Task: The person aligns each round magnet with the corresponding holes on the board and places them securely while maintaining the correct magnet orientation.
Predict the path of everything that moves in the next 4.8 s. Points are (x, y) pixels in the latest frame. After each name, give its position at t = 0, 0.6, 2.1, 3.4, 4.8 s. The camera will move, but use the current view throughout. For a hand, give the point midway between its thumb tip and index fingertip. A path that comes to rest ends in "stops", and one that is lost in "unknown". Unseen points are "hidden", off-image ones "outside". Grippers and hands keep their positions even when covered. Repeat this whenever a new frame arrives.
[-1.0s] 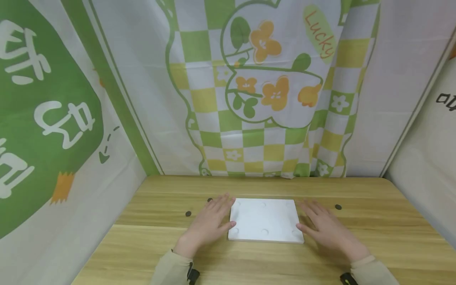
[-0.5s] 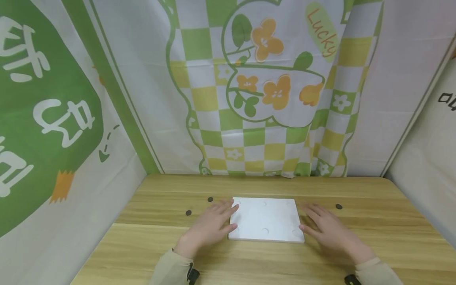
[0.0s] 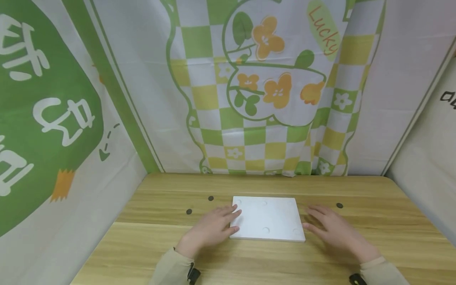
left hand: (233, 217) (235, 221) (234, 228) stops
right hand: (297, 214) (302, 216) (319, 216) (329, 225) (336, 233)

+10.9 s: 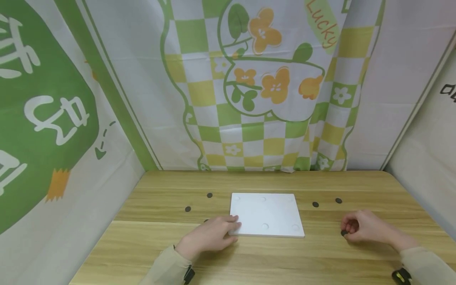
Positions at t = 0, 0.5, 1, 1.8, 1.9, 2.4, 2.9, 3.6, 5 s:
round black magnet: (343, 233) (344, 232) (344, 233) (344, 232) (344, 232) (344, 233) (345, 234) (345, 233) (335, 225)
right hand: (335, 231) (335, 231) (336, 231) (336, 231) (336, 230) (336, 232) (336, 232) (336, 231) (327, 223)

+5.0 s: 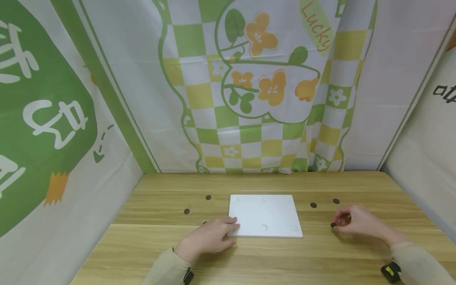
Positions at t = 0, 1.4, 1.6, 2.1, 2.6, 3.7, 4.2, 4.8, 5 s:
round black magnet: (333, 225) (310, 220) (307, 220) (302, 220) (298, 222) (294, 226) stops
right hand: (325, 224) (303, 219) (299, 219) (294, 220) (290, 220) (287, 223) stops

